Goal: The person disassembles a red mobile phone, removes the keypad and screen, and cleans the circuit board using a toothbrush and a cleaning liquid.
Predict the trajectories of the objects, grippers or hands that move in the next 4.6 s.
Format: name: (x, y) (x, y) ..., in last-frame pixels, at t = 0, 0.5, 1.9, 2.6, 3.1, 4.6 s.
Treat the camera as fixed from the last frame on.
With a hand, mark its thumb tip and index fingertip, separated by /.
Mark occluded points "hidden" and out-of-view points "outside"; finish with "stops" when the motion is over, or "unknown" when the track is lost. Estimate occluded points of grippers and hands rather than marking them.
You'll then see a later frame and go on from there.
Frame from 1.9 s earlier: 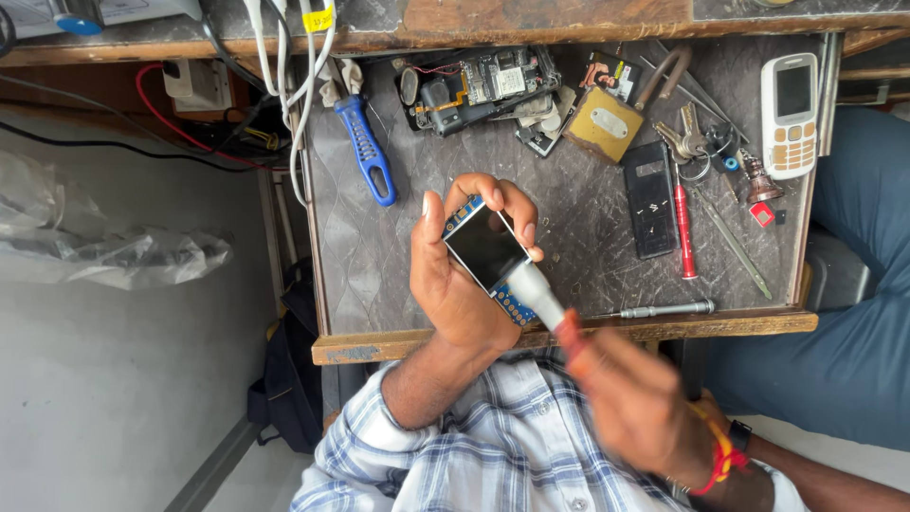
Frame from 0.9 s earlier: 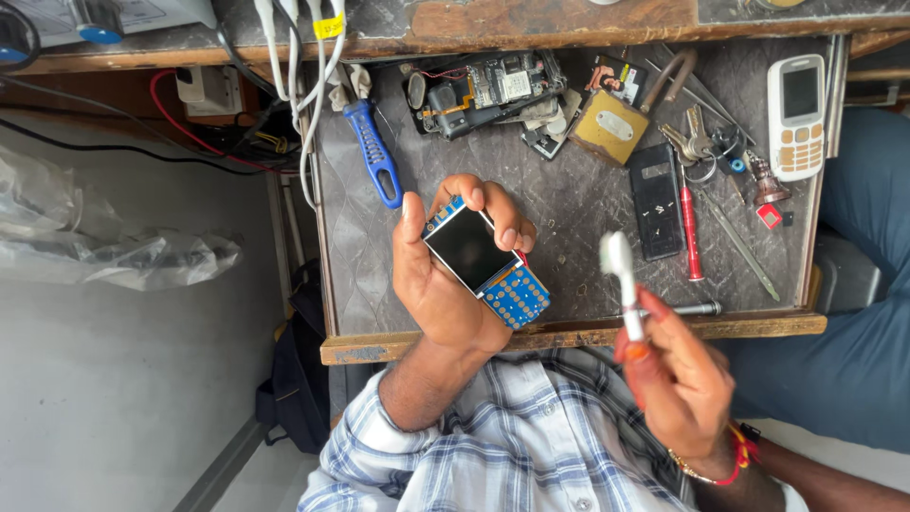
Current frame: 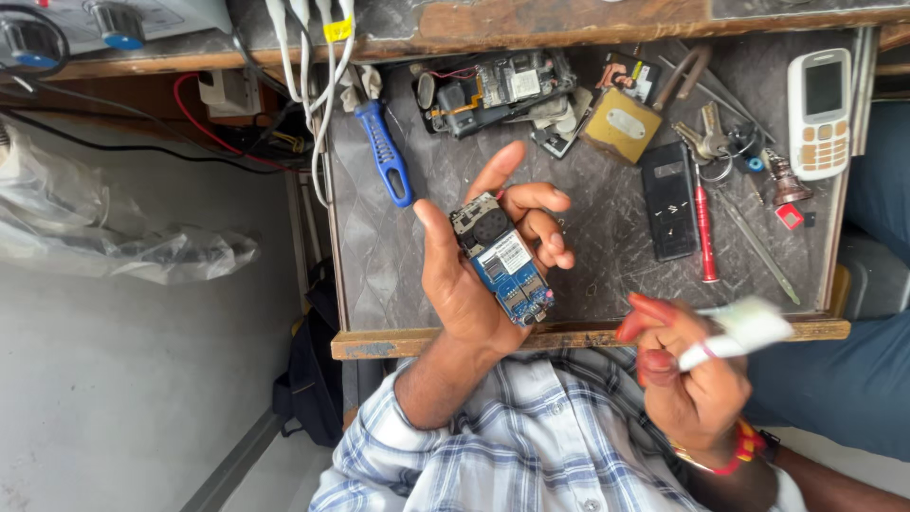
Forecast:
white and pink toothbrush: (697, 354) (619, 335) (618, 258) (554, 203) (554, 212) (734, 247)
blue phone circuit board with screen: (500, 259) (503, 261) (572, 267) (518, 256) (532, 247) (534, 238)
left hand: (411, 206)/(517, 152) (413, 206)/(527, 164) (568, 234)/(571, 201) (487, 328)/(458, 200) (537, 314)/(487, 183) unknown
right hand: (627, 346)/(629, 317) (639, 353)/(642, 332) (593, 295)/(609, 273) (543, 267)/(543, 241) (550, 258)/(567, 249) (692, 303)/(667, 276)

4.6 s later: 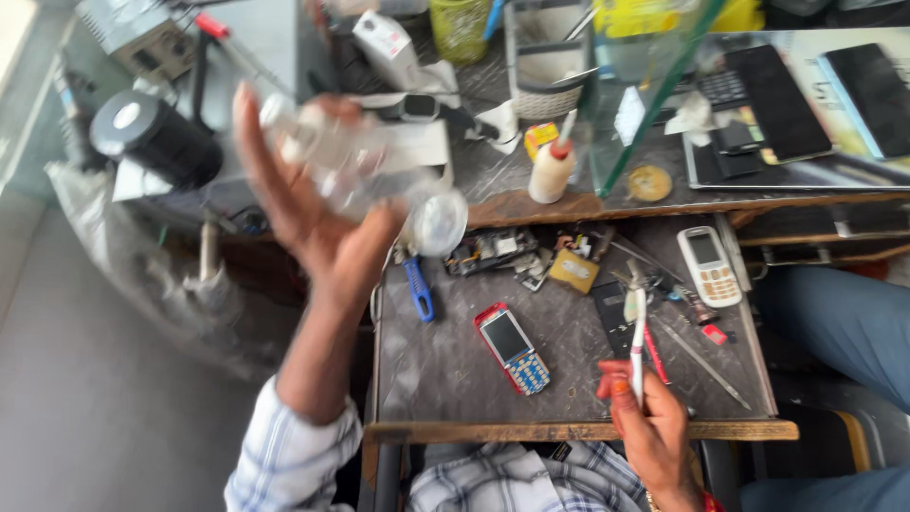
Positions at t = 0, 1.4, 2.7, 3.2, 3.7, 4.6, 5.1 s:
white and pink toothbrush: (638, 341) (279, 471) (290, 446) (292, 449) (291, 446) (287, 448) (497, 386)
clear spray bottle: (363, 171) outside outside outside outside outside (242, 269)
left hand: (383, 200)/(248, 114) (281, 494)/(195, 491) (275, 489)/(228, 458) (271, 494)/(226, 459) (267, 493)/(223, 452) (254, 487)/(199, 453) (341, 246)/(133, 235)
right hand: (618, 383)/(603, 368) (303, 488)/(290, 480) (312, 461)/(303, 458) (314, 462)/(302, 461) (312, 460)/(302, 461) (310, 463)/(297, 464) (518, 423)/(488, 402)

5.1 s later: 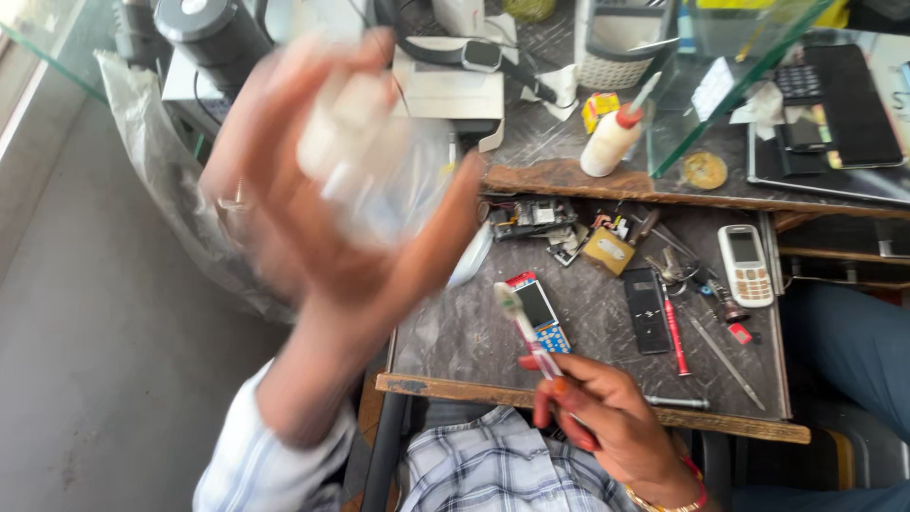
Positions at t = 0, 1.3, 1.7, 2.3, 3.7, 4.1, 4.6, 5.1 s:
white and pink toothbrush: (537, 351) (559, 300) (562, 299) (557, 301) (562, 358) (547, 365) (564, 349) (565, 350)
blue phone circuit board with screen: (539, 316) (546, 329) (550, 326) (546, 328) (506, 309) stops
right hand: (556, 387)/(524, 366) (527, 357)/(580, 302) (537, 346)/(576, 294) (539, 340)/(567, 297) (572, 391)/(557, 352) (572, 387)/(554, 349) stops

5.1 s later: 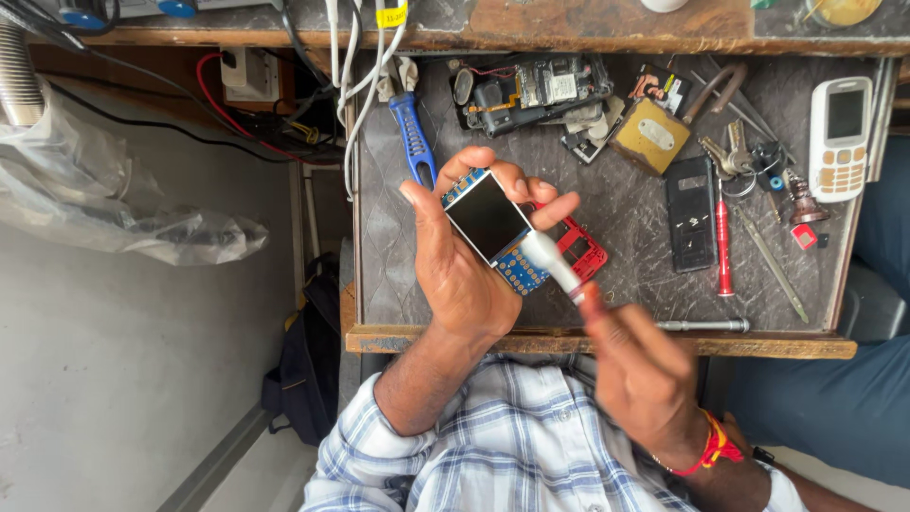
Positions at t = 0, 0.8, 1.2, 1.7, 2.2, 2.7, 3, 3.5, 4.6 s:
white and pink toothbrush: (582, 297) (561, 330) (609, 312) (598, 341) (596, 328) (567, 344) (570, 344) (617, 319) (602, 340)
blue phone circuit board with screen: (496, 230) (489, 224) (501, 229) (506, 241) (498, 236) (495, 232) (493, 231) (536, 252) (546, 264)
left hand: (398, 190)/(487, 166) (389, 183)/(472, 159) (409, 175)/(488, 129) (425, 195)/(494, 145) (416, 199)/(479, 138) (407, 195)/(473, 141) (405, 191)/(476, 143) (486, 174)/(571, 165) (508, 180)/(591, 177)
right hand: (591, 336)/(570, 301) (593, 344)/(576, 308) (620, 344)/(624, 301) (606, 371)/(610, 328) (596, 370)/(584, 335) (586, 365)/(577, 326) (591, 366)/(582, 326) (672, 358)/(622, 326) (675, 360)/(616, 325)

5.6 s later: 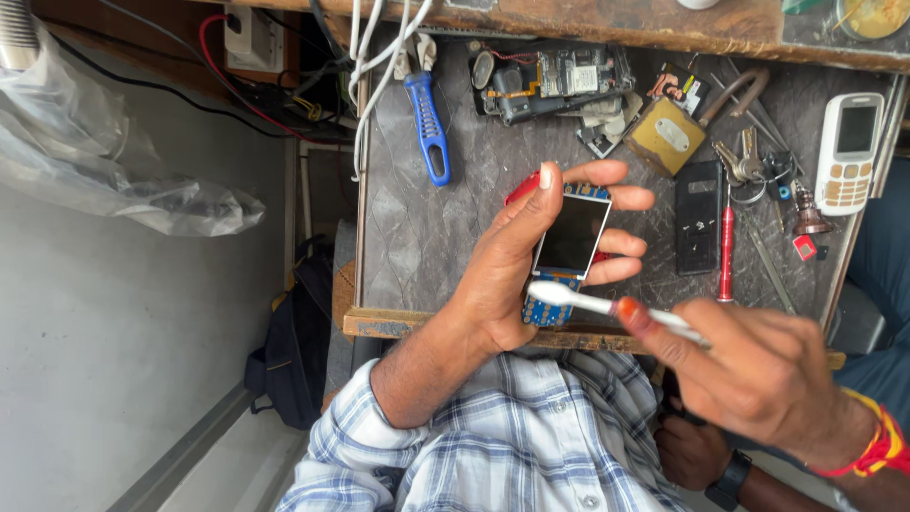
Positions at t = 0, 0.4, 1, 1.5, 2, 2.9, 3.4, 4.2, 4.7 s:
white and pink toothbrush: (614, 307) (618, 313) (616, 326) (633, 311) (636, 344) (608, 306) (576, 318) (589, 299) (578, 315)
blue phone circuit board with screen: (567, 253) (555, 245) (551, 244) (547, 244) (531, 237) (510, 227) stops
left hand: (543, 166)/(618, 167) (525, 160)/(602, 161) (519, 156)/(601, 157) (513, 153)/(598, 155) (471, 152)/(557, 141) (419, 207)/(491, 165) (415, 210)/(487, 167) stops
right hand: (659, 353)/(615, 322) (668, 357)/(616, 326) (688, 362)/(630, 326) (679, 356)/(629, 328) (685, 369)/(649, 332) (615, 350)/(598, 312) (605, 338)/(593, 299) (604, 342)/(584, 304) (604, 335)/(591, 298)

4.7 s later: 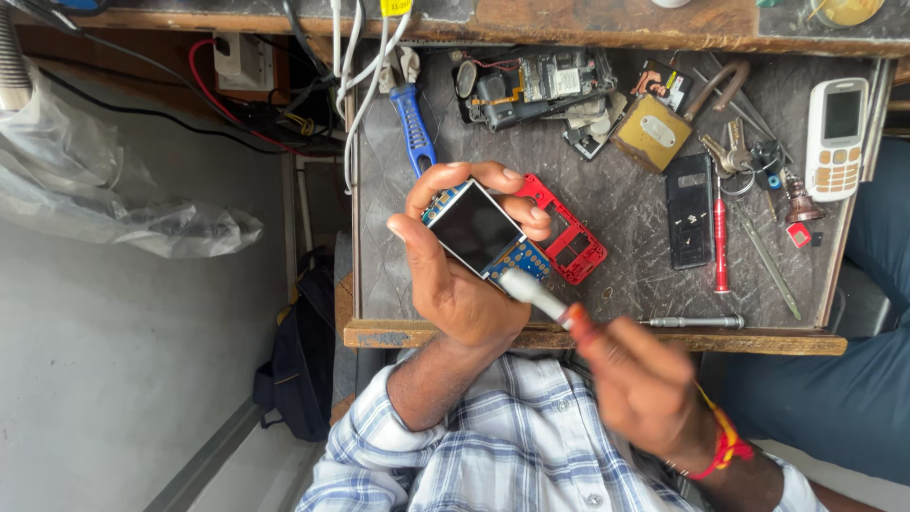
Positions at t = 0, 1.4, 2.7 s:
white and pink toothbrush: (570, 320) (566, 326) (532, 258)
blue phone circuit board with screen: (488, 239) (482, 228) (519, 278)
left hand: (392, 232)/(465, 181) (381, 210)/(453, 164) (467, 236)/(491, 189)
right hand: (598, 339)/(581, 304) (607, 346)/(585, 310) (525, 315)/(553, 263)

